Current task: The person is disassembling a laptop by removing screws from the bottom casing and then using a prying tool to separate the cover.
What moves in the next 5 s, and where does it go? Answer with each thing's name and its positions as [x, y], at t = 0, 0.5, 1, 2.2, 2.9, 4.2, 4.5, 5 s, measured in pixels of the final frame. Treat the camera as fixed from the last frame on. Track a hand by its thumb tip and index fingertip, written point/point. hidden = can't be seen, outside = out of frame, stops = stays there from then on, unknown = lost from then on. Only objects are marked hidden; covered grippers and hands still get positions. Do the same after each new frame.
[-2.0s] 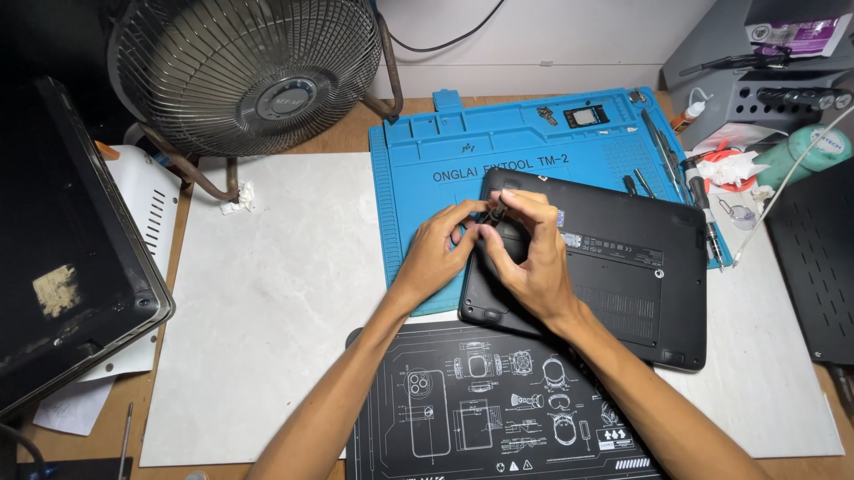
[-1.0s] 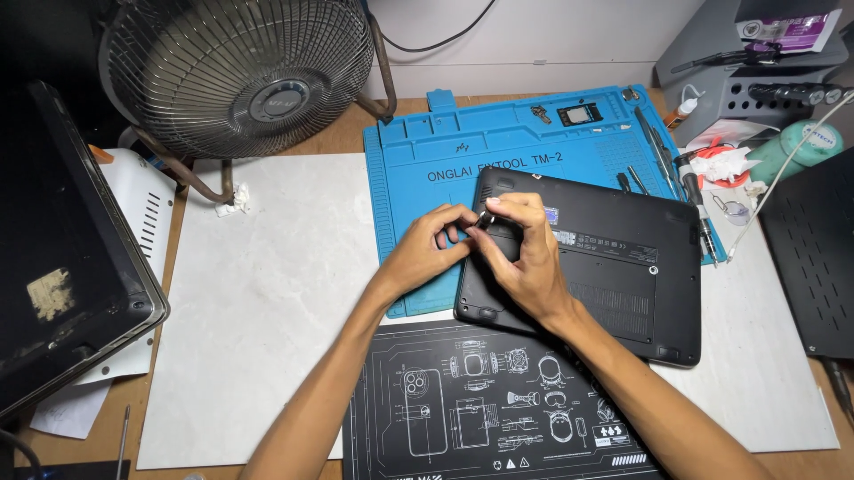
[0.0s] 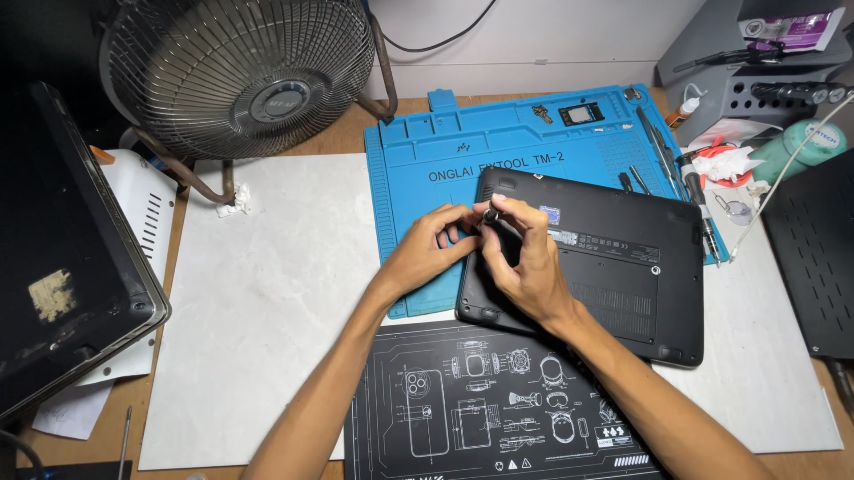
black precision screwdriver: [488, 216] [486, 219] [483, 220] [486, 216] [483, 219] [483, 221] [494, 215] [524, 206]
right hand: [481, 232]/[494, 201] [482, 233]/[494, 202] [475, 236]/[490, 203] [476, 234]/[493, 194] [475, 237]/[488, 202] [478, 234]/[485, 203] [490, 230]/[508, 197] [517, 220]/[538, 176]

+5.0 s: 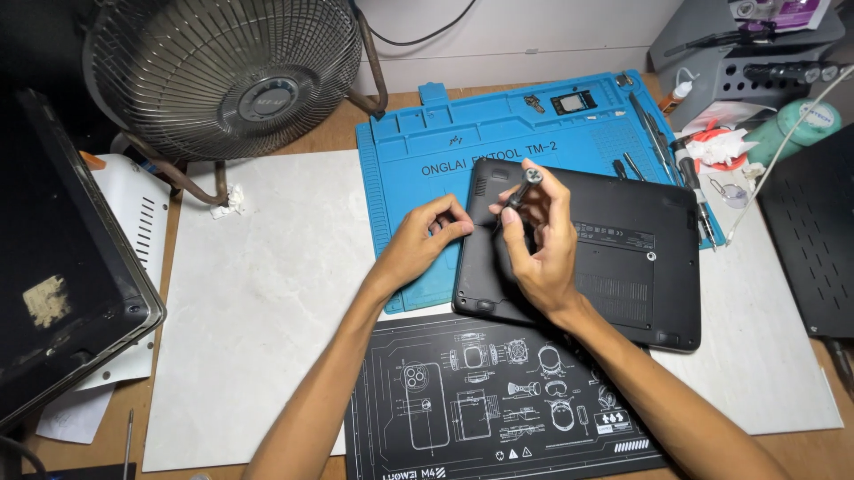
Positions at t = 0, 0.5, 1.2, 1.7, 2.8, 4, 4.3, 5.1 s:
black laptop: [579, 252] [588, 254] [582, 254] [492, 245] [483, 245] [480, 243] [471, 247] [472, 244]
black precision screwdriver: [516, 197] [743, 272] [716, 295] [631, 278] [651, 224] [656, 234] [634, 243] [615, 251]
left hand: [473, 226]/[472, 226] [475, 226]/[469, 235] [461, 227]/[462, 224] [379, 220]/[380, 214] [572, 247]/[563, 242] [587, 212]/[574, 176] [567, 198]/[540, 183] [580, 183]/[535, 177]
right hand: [509, 211]/[529, 166] [717, 259]/[711, 255] [681, 282]/[691, 307] [590, 276]/[613, 300] [643, 226]/[659, 211] [645, 238]/[712, 222] [623, 250]/[670, 235] [609, 255]/[645, 242]

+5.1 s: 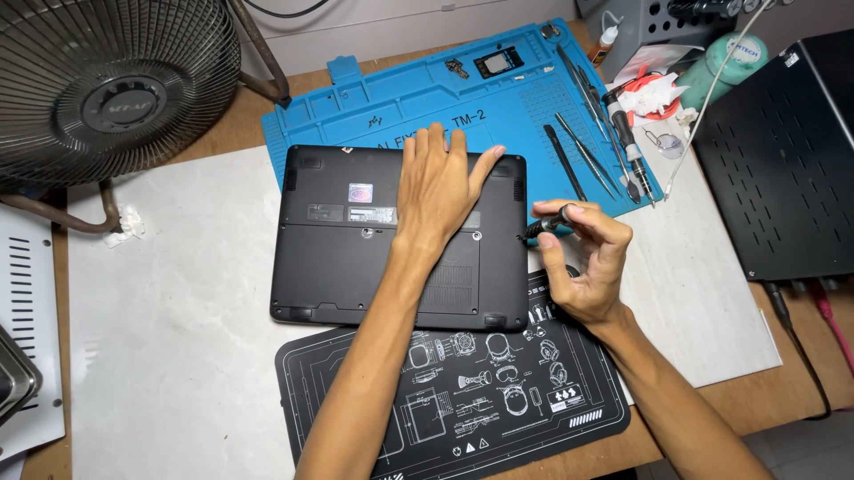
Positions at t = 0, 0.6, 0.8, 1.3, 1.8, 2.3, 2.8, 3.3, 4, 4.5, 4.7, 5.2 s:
black precision screwdriver: [544, 225] [548, 232] [549, 238] [547, 225] [546, 227] [539, 224] [512, 225] [476, 213] [483, 222] stops
left hand: [504, 154]/[460, 151] [507, 151]/[459, 146] [505, 150]/[459, 149] [504, 150]/[461, 149] [501, 151]/[459, 150] [498, 156]/[457, 151] [486, 163]/[462, 154] [470, 232]/[473, 215] [475, 257]/[479, 230] [474, 259]/[483, 221] [474, 258]/[483, 224] [474, 256]/[478, 230]
right hand: [540, 230]/[572, 213] [537, 238]/[568, 227] [529, 242]/[575, 232] [536, 236]/[570, 219] [544, 233]/[572, 212] [523, 238]/[553, 216] [504, 235]/[547, 209] [464, 224]/[480, 195] [470, 233]/[496, 208] [477, 229]/[498, 200] stops

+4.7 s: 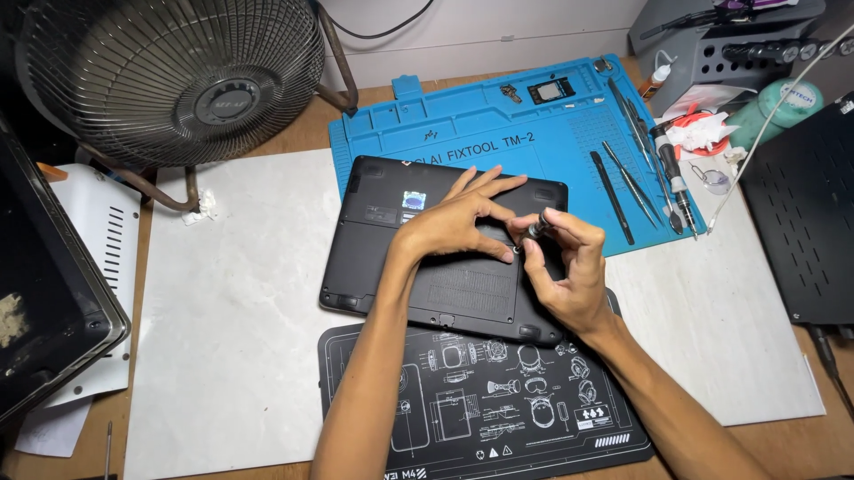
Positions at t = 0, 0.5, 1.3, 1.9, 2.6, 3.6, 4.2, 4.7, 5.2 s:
black precision screwdriver: [534, 229] [533, 231] [533, 227] [538, 226] [544, 227] [549, 222] [569, 211] [573, 198] [557, 201]
left hand: [515, 270]/[526, 239] [515, 268]/[521, 244] [516, 270]/[522, 245] [516, 270]/[522, 244] [516, 268]/[524, 244] [422, 141]/[416, 146] [423, 173]/[414, 178] [355, 244]/[351, 247] [347, 217]/[343, 221]
right hand: [523, 239]/[547, 212] [524, 242]/[550, 213] [527, 241]/[548, 209] [532, 241]/[557, 205] [535, 240]/[566, 208] [538, 230]/[574, 206] [561, 217]/[607, 176] [570, 200]/[572, 169] [554, 204]/[553, 177]

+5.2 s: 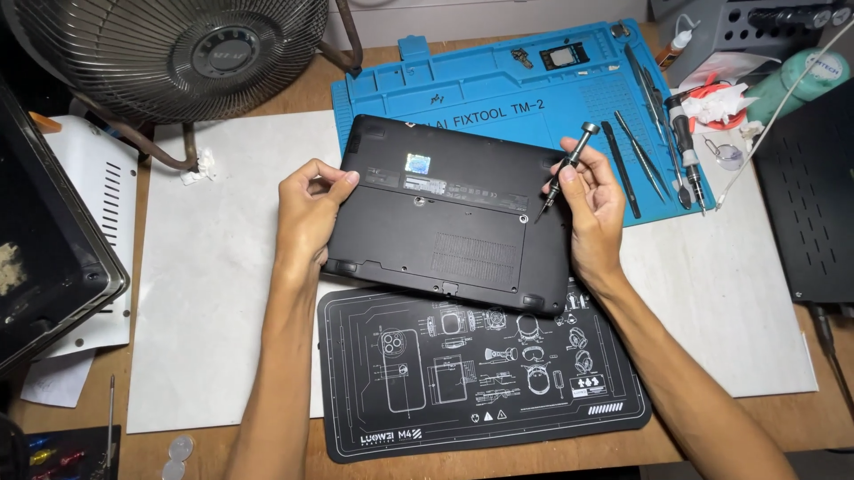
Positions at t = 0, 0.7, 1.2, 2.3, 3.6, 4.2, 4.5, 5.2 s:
black laptop: [450, 212] [451, 209] [448, 222] [452, 234] [438, 234] stops
black precision screwdriver: [567, 165] [603, 164] [659, 163] [639, 197] [558, 186] [511, 90] [506, 91] [497, 94]
left hand: [350, 178]/[346, 182] [352, 175]/[348, 178] [328, 198]/[325, 207] [299, 235]/[302, 246] [338, 224]/[334, 225] [477, 140]/[472, 141] stops
right hand: [564, 168]/[565, 141] [610, 166]/[607, 140] [644, 163]/[630, 156] [610, 191]/[608, 172] [539, 192]/[544, 174] [498, 96]/[508, 75] [490, 98]/[503, 79] [487, 104]/[536, 53]

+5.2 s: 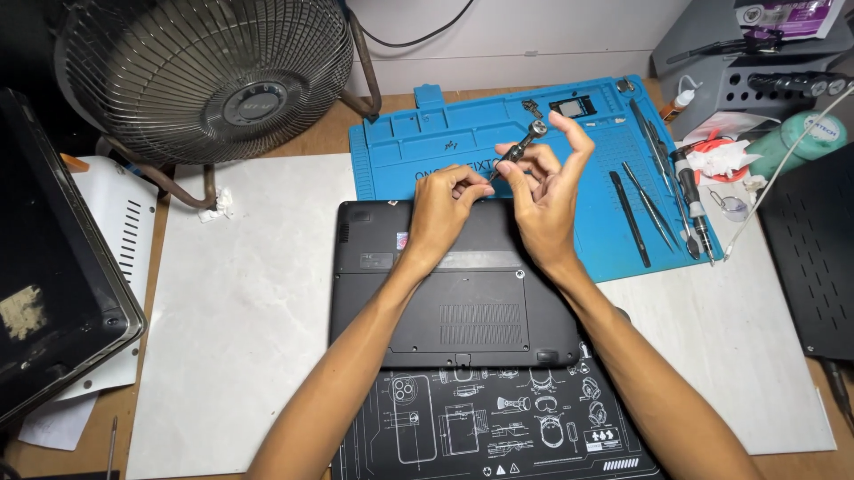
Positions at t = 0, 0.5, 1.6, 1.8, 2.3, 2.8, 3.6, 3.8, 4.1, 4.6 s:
black precision screwdriver: [515, 152] [501, 164] [499, 166] stops
left hand: [493, 190]/[491, 187] [488, 199]/[486, 199] [473, 200]/[482, 199] stops
right hand: [505, 160]/[553, 117] [491, 175]/[516, 141] [489, 173]/[516, 139] [489, 175]/[506, 143] [485, 179]/[503, 148] [490, 177]/[500, 143] [488, 177]/[504, 145] stops

